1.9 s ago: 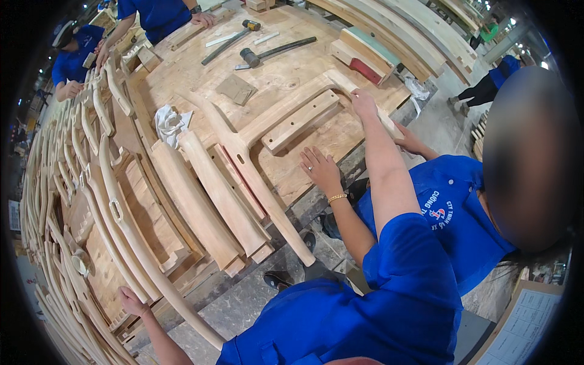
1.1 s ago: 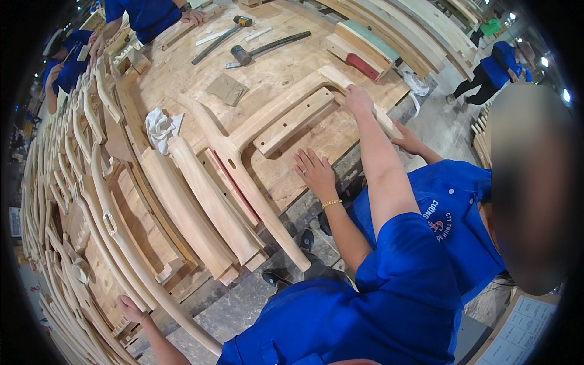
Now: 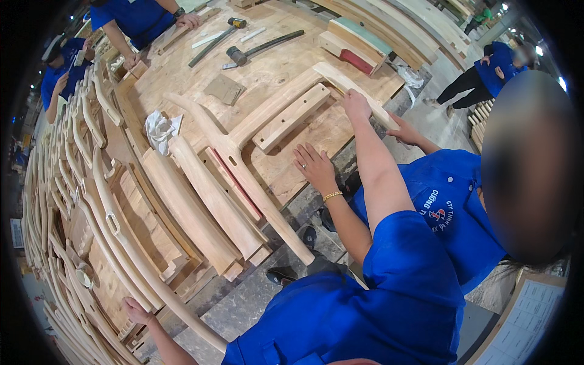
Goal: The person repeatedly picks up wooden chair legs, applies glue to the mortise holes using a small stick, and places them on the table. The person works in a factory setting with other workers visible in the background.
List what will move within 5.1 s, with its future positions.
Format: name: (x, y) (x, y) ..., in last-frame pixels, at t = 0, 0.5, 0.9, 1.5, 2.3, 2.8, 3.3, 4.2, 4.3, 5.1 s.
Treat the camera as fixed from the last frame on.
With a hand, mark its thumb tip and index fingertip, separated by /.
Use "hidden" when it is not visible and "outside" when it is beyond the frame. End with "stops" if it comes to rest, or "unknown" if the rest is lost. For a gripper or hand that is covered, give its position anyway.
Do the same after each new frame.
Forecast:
thin wooden glue stick: (336, 94) (337, 88) (339, 81) (341, 72) outside outside (154, 360) (94, 259) stops
long curved wooden chair leg: hidden hidden hidden hidden hidden (109, 357) (109, 357) (94, 350) (94, 353) (114, 331)
left hand: (124, 295)/(131, 299) (125, 295)/(132, 300) (124, 294)/(131, 299) (124, 287)/(131, 293) outside outside outside outside outside (179, 360)/(156, 353)
right hand: (347, 93)/(347, 93) (351, 94)/(351, 94) (353, 96)/(354, 94) (341, 89)/(339, 88) outside outside (115, 334)/(117, 330) (96, 262)/(97, 257) stops

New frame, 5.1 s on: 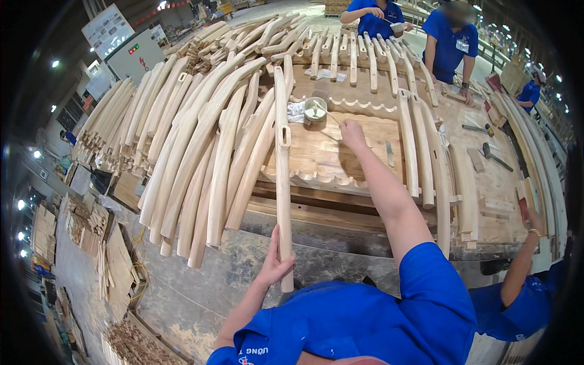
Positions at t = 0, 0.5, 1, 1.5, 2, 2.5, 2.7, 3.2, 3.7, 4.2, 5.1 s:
thin wooden glue stick: (332, 119) (330, 103) (321, 115) (336, 134) stops
long curved wooden chair leg: (283, 160) (286, 169) (291, 173) (263, 177) (268, 178) (268, 178) (268, 179) (267, 176) (268, 177) (268, 176) (263, 174)
small flat metal scraper blade: (390, 153) (390, 153) (390, 153) (380, 145) (370, 136) (293, 150) (285, 151) (284, 153) (286, 149) (288, 146) (289, 152)
left hand: (293, 258)/(275, 226) (299, 257)/(284, 235) (296, 260)/(283, 240) (267, 256)/(255, 237) (269, 258)/(268, 254) (265, 257)/(263, 255) (266, 257)/(263, 254) (263, 253)/(259, 250) (263, 253)/(259, 249) (267, 252)/(263, 248) (253, 249)/(246, 245)
right hand: (340, 125)/(342, 124) (341, 110)/(340, 110) (324, 114)/(324, 112) (386, 147)/(387, 145) (375, 142)/(375, 141) (299, 149)/(298, 150) (288, 148)/(289, 148) (286, 146)/(287, 146) (286, 145)/(287, 145) (290, 144)/(292, 144) (292, 147)/(294, 150)

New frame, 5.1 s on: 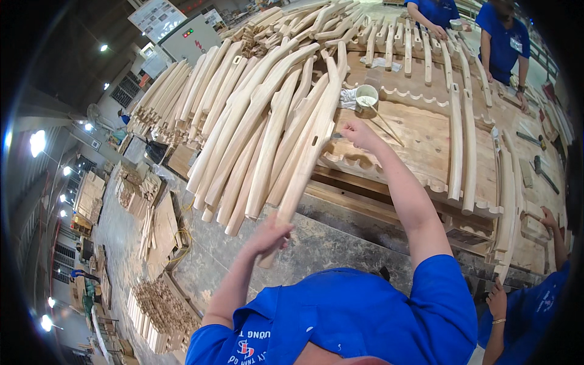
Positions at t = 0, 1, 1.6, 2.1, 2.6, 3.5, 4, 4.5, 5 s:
thin wooden glue stick: (385, 123) (385, 123) (385, 123) (385, 123) (387, 112) (386, 101) (386, 107) stops
long curved wooden chair leg: (310, 153) (313, 138) (312, 170) (319, 169) (336, 144) (339, 155) stops
small flat metal scraper blade: (339, 135) (358, 131) (397, 130) hidden hidden hidden hidden hidden hidden
left hand: (290, 225)/(285, 220) (269, 209)/(259, 189) (285, 231)/(308, 241) (295, 230)/(306, 241) (325, 226)/(328, 233) (327, 231)/(333, 237) (332, 233)/(338, 238) (329, 232)/(339, 240) (335, 237)/(331, 239)
right hand: (344, 131)/(346, 134) (360, 135)/(357, 132) (405, 139)/(403, 132) (405, 134)/(411, 122) (400, 120)/(402, 118) (402, 108)/(403, 106) (400, 114)/(402, 116) (391, 111)/(395, 112) (387, 109)/(386, 113)

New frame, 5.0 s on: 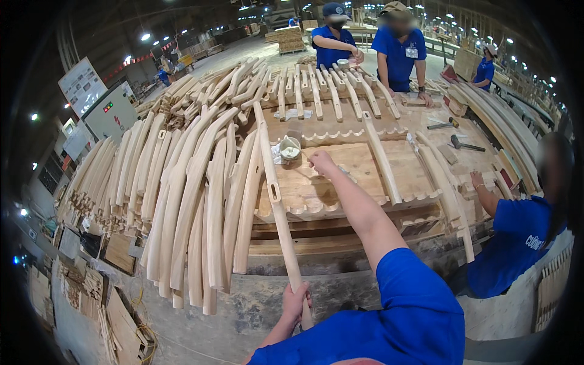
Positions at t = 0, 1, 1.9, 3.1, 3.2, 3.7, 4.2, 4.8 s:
thin wooden glue stick: (304, 156) (294, 182) (295, 187) (297, 194) (292, 189) (260, 195) (263, 181) (292, 183)
left hand: (306, 283)/(304, 287) (309, 282)/(306, 285) (306, 282)/(303, 285) (303, 280)/(302, 283) (299, 280)/(301, 282) (302, 281)/(299, 271) (300, 281)/(300, 272) (296, 281)/(300, 280)
right hand: (308, 157)/(308, 161) (304, 179)/(311, 178) (303, 184)/(310, 184) (309, 188)/(316, 186) (308, 180)/(313, 178) (270, 174)/(274, 174) (278, 160)/(279, 159) (307, 177)/(309, 177)

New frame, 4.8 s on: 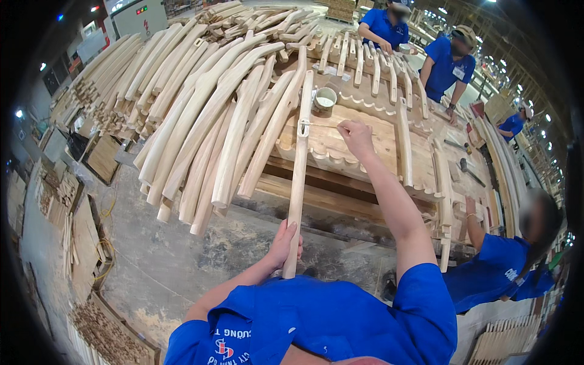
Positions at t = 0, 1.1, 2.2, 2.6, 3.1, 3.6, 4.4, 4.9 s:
thin wooden glue stick: (328, 127) (329, 130) (326, 136) (325, 150) (373, 191) (457, 240) (464, 269) (442, 225)
long curved wooden chair leg: (302, 151) (302, 152) (300, 152) (298, 154) (306, 140) (440, 159) stops
left hand: (294, 224)/(297, 225) (305, 232)/(302, 226) (301, 235)/(299, 227) (298, 235)/(297, 228) (303, 237)/(298, 228) (418, 231)/(413, 226) (434, 198)/(432, 208) (344, 190)/(342, 191)
right hand: (339, 129)/(341, 129) (337, 138)/(336, 137) (337, 142)/(338, 140) (338, 155)/(341, 155) (375, 201)/(370, 201) (452, 258)/(449, 255) (456, 284)/(454, 282) (439, 246)/(435, 243)

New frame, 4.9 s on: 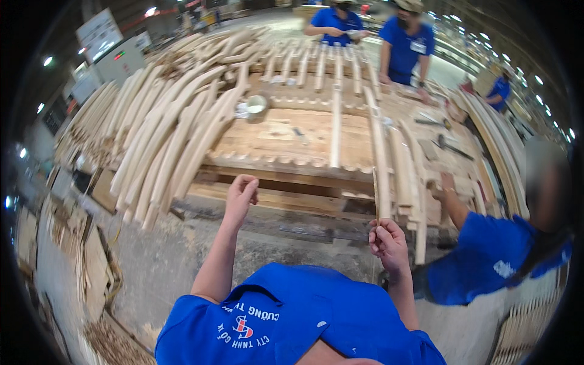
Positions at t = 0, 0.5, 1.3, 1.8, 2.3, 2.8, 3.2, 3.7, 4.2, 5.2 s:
thin wooden glue stick: (377, 203) (266, 190) (250, 205) (230, 197) (239, 187) (323, 196) (338, 187) (303, 126) (287, 119) (266, 110)
short wooden chair leg: hidden hidden hidden (144, 104) (142, 44) (252, 132) (250, 139) (233, 174) (231, 179) (226, 179)
left hand: (256, 182)/(257, 183) (125, 184)/(123, 184) (139, 135)/(135, 130) (137, 121)/(137, 121) (131, 90)/(133, 84) (223, 156)/(228, 148) (230, 173)/(231, 164) (229, 210)/(237, 209) (220, 207)/(235, 223) (217, 207)/(230, 225)
right hand: (378, 229)/(372, 225) (273, 215)/(268, 215) (249, 229)/(247, 228) (234, 219)/(232, 219) (240, 211)/(237, 211) (317, 219)/(314, 218) (337, 210)/(332, 209) (323, 138)/(324, 142) (268, 96)/(269, 95) (278, 114)/(280, 117)

